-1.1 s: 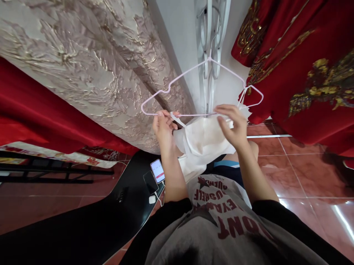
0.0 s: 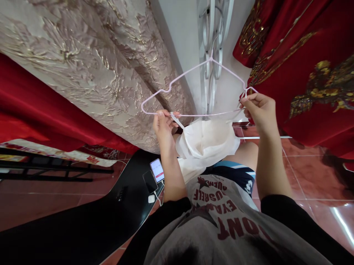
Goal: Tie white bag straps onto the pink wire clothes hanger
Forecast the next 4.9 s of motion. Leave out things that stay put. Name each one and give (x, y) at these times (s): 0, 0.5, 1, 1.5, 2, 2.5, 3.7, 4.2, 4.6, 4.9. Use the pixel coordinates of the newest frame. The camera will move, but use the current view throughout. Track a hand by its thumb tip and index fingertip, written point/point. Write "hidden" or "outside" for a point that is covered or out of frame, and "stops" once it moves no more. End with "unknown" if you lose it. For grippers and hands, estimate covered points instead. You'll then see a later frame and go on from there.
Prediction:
pink wire clothes hanger: (206, 90) (205, 90) (206, 89) (206, 90) (207, 89) (208, 89) (220, 91) (214, 90) (203, 90) (203, 91)
white fabric bag with straps: (206, 144) (212, 141) (213, 143) (206, 145) (205, 145) (203, 148) (208, 147) (205, 145) (215, 137) (209, 139)
left hand: (159, 106)/(167, 117) (155, 107)/(164, 117) (158, 107)/(167, 117) (159, 107)/(168, 117) (160, 107)/(168, 117) (161, 108)/(169, 118) (168, 94)/(167, 100) (167, 105)/(170, 115) (154, 104)/(159, 111) (154, 104)/(160, 111)
right hand: (240, 99)/(244, 104) (282, 82)/(286, 75) (276, 97)/(273, 102) (243, 101)/(238, 105) (243, 111)/(240, 107) (238, 111)/(242, 100) (231, 114)/(230, 110) (240, 114)/(236, 112) (275, 99)/(297, 87) (253, 103)/(268, 80)

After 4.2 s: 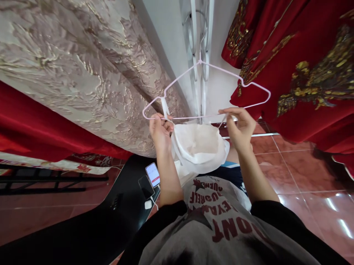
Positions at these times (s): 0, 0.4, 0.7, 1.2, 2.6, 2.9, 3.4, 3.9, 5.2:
pink wire clothes hanger: (204, 91) (193, 92) (193, 92) (198, 92) (199, 92) (198, 92) (202, 92) (201, 92) (205, 93)
white fabric bag with straps: (198, 147) (207, 139) (202, 141) (198, 141) (200, 145) (198, 143) (209, 139) (194, 146) (199, 144)
left hand: (157, 108)/(161, 118) (144, 107)/(149, 115) (144, 107)/(150, 115) (151, 109)/(155, 116) (151, 115)/(163, 121) (150, 113)/(162, 122) (152, 112)/(164, 122) (148, 119)/(155, 120) (160, 111)/(159, 114)
right hand: (230, 115)/(227, 112) (264, 99)/(283, 86) (242, 103)/(255, 80) (211, 119)/(208, 109) (223, 113)/(224, 101) (231, 102)/(233, 104) (268, 104)/(283, 88) (215, 119)/(217, 105) (218, 122)/(222, 104)

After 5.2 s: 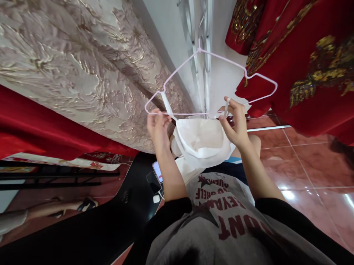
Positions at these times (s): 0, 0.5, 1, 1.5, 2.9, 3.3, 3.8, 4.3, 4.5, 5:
pink wire clothes hanger: (206, 85) (201, 83) (202, 85) (202, 84) (195, 84) (199, 84) (204, 82) (201, 85) (204, 86) (206, 86)
white fabric bag with straps: (201, 141) (205, 140) (207, 138) (203, 139) (205, 138) (205, 139) (211, 140) (195, 140) stops
left hand: (159, 108)/(159, 111) (152, 112)/(160, 117) (156, 112)/(162, 118) (162, 114)/(169, 115) (158, 108)/(169, 116) (158, 107)/(169, 116) (163, 108)/(173, 116) (144, 126)/(127, 123) (136, 119)/(120, 109) (136, 123)/(120, 124)
right hand: (220, 117)/(224, 97) (264, 99)/(261, 94) (260, 64)/(257, 75) (205, 112)/(201, 106) (232, 106)/(235, 92) (244, 76)/(244, 74) (236, 101)/(238, 94) (218, 115)/(217, 112) (222, 116)/(221, 113) (224, 117)/(223, 111)

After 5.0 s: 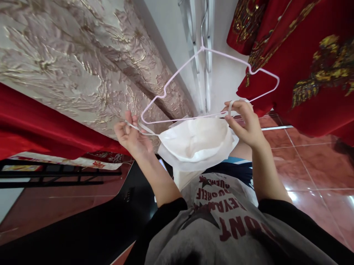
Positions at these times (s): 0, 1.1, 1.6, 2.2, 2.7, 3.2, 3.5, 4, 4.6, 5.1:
white fabric bag with straps: (196, 143) (200, 143) (201, 142) (203, 143) (206, 143) (208, 141) (204, 141) (207, 145) (198, 140) (201, 141)
left hand: (138, 123)/(122, 124) (160, 96)/(159, 100) (164, 102)/(151, 94) (160, 95)/(154, 96) (154, 110)/(164, 118) (156, 110)/(166, 118) (157, 108)/(167, 117) (164, 115)/(171, 112) (154, 112)/(161, 113) (153, 110)/(161, 117)
right hand: (225, 117)/(225, 111) (221, 117)/(222, 110) (221, 118)/(222, 110) (220, 119)/(220, 112) (253, 101)/(244, 101) (247, 77)/(251, 76) (224, 105)/(221, 103) (215, 114)/(207, 113) (213, 118)/(206, 110) (238, 89)/(237, 88)

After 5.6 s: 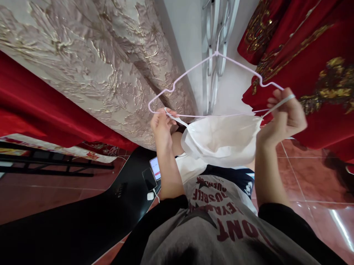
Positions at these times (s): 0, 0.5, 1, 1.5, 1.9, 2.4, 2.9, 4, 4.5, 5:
pink wire clothes hanger: (217, 87) (218, 87) (216, 88) (219, 88) (216, 86) (214, 86) (213, 89) (211, 88) (208, 88) (214, 88)
white fabric bag with straps: (220, 141) (213, 143) (198, 143) (211, 143) (209, 141) (221, 137) (207, 143) (197, 140) (209, 143) (222, 141)
left hand: (162, 104)/(168, 113) (168, 108)/(173, 114) (150, 102)/(155, 100) (166, 93)/(164, 98) (178, 107)/(180, 111) (174, 107)/(176, 114) (175, 108)/(176, 113) (161, 112)/(168, 112) (170, 107)/(177, 118) (174, 107)/(179, 119)
right hand: (277, 107)/(289, 89) (237, 113)/(234, 109) (229, 116)/(225, 117) (230, 117)/(227, 120) (232, 116)/(224, 118) (276, 96)/(284, 88) (249, 98)/(247, 94) (209, 126)/(202, 118) (245, 104)/(244, 101) (290, 99)/(293, 94)

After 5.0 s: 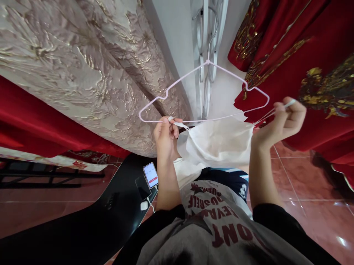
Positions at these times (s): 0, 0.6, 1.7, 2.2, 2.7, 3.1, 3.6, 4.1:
white fabric bag with straps: (216, 146) (194, 148) (193, 150) (196, 151) (204, 151) (219, 144) (204, 147) (200, 148)
left hand: (166, 113)/(172, 125) (137, 126)/(142, 118) (140, 115)/(142, 107) (156, 93)/(155, 105) (155, 115)/(161, 119) (158, 113)/(161, 118) (163, 115)/(166, 120) (179, 132)/(181, 130)
right hand: (278, 105)/(280, 100) (215, 125)/(227, 102) (218, 126)/(230, 103) (213, 128)/(223, 106) unknown

